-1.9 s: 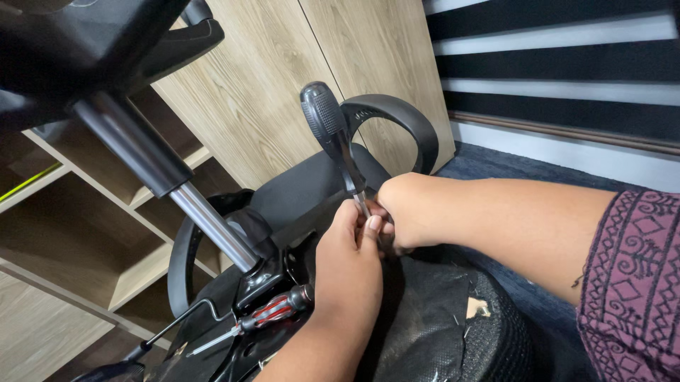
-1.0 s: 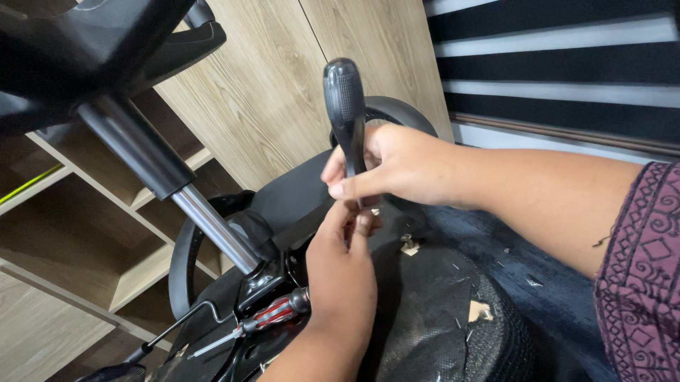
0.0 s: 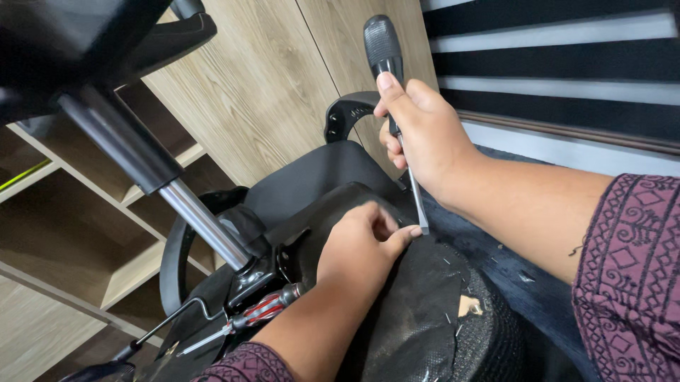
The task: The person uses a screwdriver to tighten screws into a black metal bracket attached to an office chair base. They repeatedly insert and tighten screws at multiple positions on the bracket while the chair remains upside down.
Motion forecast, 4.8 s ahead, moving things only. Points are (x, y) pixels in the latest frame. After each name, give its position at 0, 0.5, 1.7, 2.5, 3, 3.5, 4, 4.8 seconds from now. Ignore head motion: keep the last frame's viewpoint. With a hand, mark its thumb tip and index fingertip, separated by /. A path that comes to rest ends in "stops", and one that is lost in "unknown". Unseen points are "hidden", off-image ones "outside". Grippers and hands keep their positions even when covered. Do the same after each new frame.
black-handled screwdriver: (397, 122) (410, 108) (368, 135) (345, 146) (342, 154) (347, 151) (354, 142) (368, 124)
left hand: (416, 237)/(386, 239) (406, 242)/(404, 235) (398, 235)/(391, 228) (399, 229)/(390, 232) (399, 230)/(391, 235) (397, 232)/(396, 230) (400, 233)/(397, 227) (400, 236)/(393, 239)
right hand: (384, 76)/(382, 117) (401, 93)/(403, 102) (355, 135)/(362, 131) (336, 152)/(356, 162) (330, 163)/(335, 142) (340, 165)/(342, 118) (342, 152)/(341, 52) (349, 135)/(371, 30)

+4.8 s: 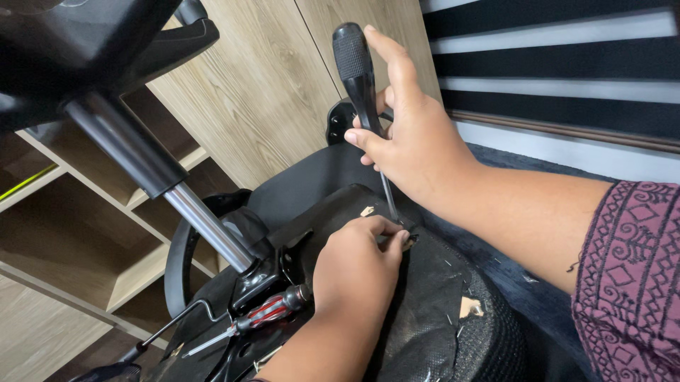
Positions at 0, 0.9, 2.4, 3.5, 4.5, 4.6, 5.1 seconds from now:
black-handled screwdriver: (371, 125) (371, 134) (360, 140) (358, 158) (399, 139) (394, 138) (378, 142)
left hand: (404, 237)/(396, 240) (403, 237)/(394, 236) (403, 230)/(393, 236) (398, 227)/(400, 213) (399, 237)/(398, 221) (401, 239)/(392, 229) (421, 237)/(405, 235)
right hand: (353, 137)/(374, 32) (354, 151)/(371, 47) (355, 153)/(356, 81) (354, 164)/(339, 133) (395, 127)/(393, 120) (390, 130)/(390, 119) (374, 142)/(368, 128)

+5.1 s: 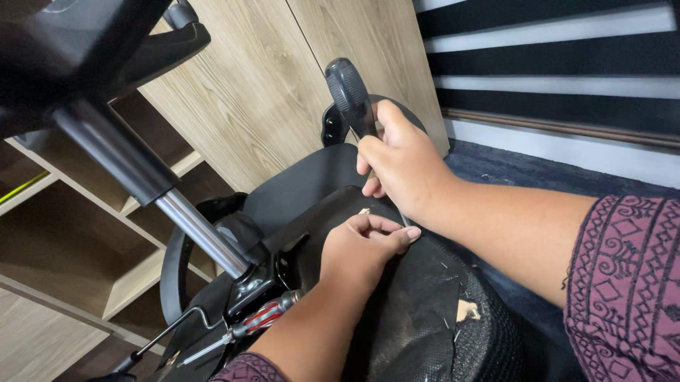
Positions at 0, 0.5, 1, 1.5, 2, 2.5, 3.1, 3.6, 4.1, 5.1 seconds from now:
black-handled screwdriver: (370, 143) (370, 145) (377, 139) (360, 139) (348, 153) (322, 160) (318, 169) (314, 174) (313, 178) (376, 110)
silver screw: (396, 241) (395, 242) (340, 268) (280, 295) (216, 324) (246, 323) (283, 352) (278, 348) (278, 347) (282, 354)
left hand: (415, 238)/(399, 236) (390, 237)/(399, 227) (383, 234)/(370, 245) (255, 288)/(247, 281) (211, 332)/(214, 323) (246, 331)/(243, 325) (275, 360)/(272, 357) (272, 359)/(270, 353) (271, 362)/(268, 361) outside/(390, 330)
right hand: (366, 143)/(359, 129) (367, 143)/(359, 124) (372, 140)/(368, 120) (359, 145)/(352, 134) (338, 161)/(330, 141) (308, 167)/(307, 141) (304, 176)/(303, 153) (301, 181)/(298, 159) (300, 182)/(302, 168) (356, 98)/(365, 93)

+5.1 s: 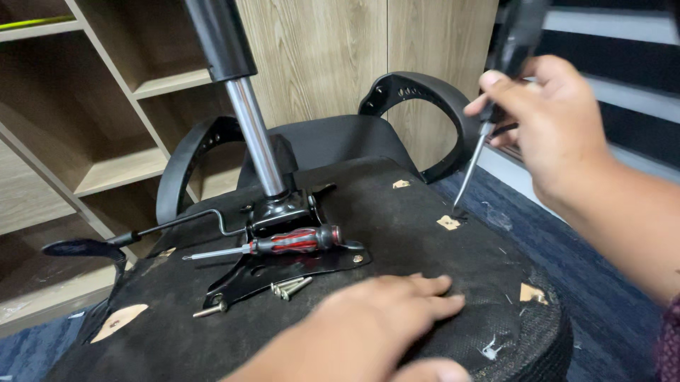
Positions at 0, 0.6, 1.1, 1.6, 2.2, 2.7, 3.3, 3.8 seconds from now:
black-handled screwdriver: (499, 95) (504, 98) (462, 85) (444, 98) (437, 107) (432, 109) (424, 106) (384, 91)
left hand: (447, 372)/(444, 300) (525, 307)/(456, 225) (408, 220)/(387, 192) (409, 159)/(412, 157) (418, 191)/(422, 184) (419, 197)/(417, 181) (467, 256)/(427, 210) (445, 299)/(426, 245)
right hand: (491, 76)/(494, 76) (498, 85)/(508, 83) (454, 81)/(459, 73) (437, 93)/(438, 91) (433, 103)/(432, 95) (429, 104)/(432, 94) (415, 105)/(421, 86) (377, 83)/(380, 72)

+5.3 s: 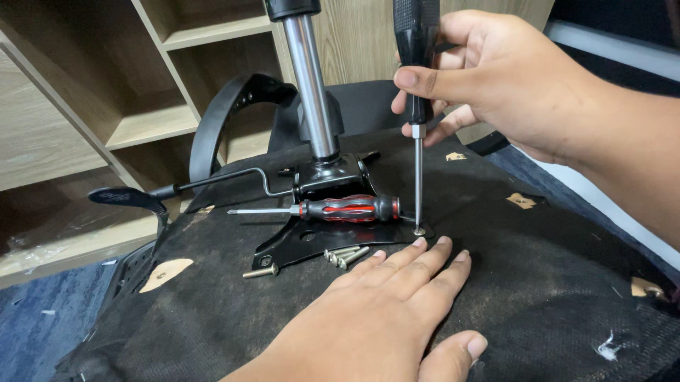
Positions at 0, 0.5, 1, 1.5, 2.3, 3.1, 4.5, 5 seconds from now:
black-handled screwdriver: (419, 90) (428, 88) (455, 81) (444, 89) (429, 106) (450, 104) (452, 102) (453, 94)
silver screw: (419, 231) (419, 231) (419, 231) (418, 236) (416, 246) (421, 238) hidden hidden
left hand: (474, 342)/(456, 255) (469, 344)/(451, 259) (421, 257)/(411, 209) (429, 222)/(422, 207) (426, 224)/(413, 201) (439, 228)/(418, 210) (446, 240)/(425, 220) (437, 232)/(425, 215)
right hand: (404, 80)/(403, 73) (417, 96)/outside (445, 11)/outside (432, 43)/outside (410, 53)/outside (445, 21)/outside (464, 2)/outside (444, 14)/outside

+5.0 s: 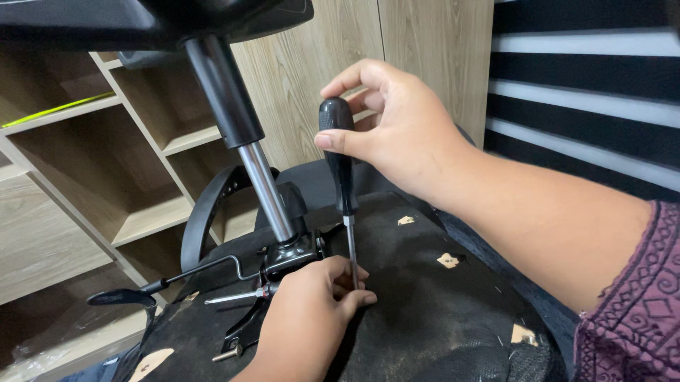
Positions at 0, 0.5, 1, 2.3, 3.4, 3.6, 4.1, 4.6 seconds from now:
right hand: (321, 143)/(326, 101) (329, 141)/(330, 104) (315, 153)/(318, 110) (325, 153)/(337, 116) (323, 156)/(316, 107) (327, 159)/(322, 109) (322, 172)/(319, 104) (323, 170)/(321, 104)

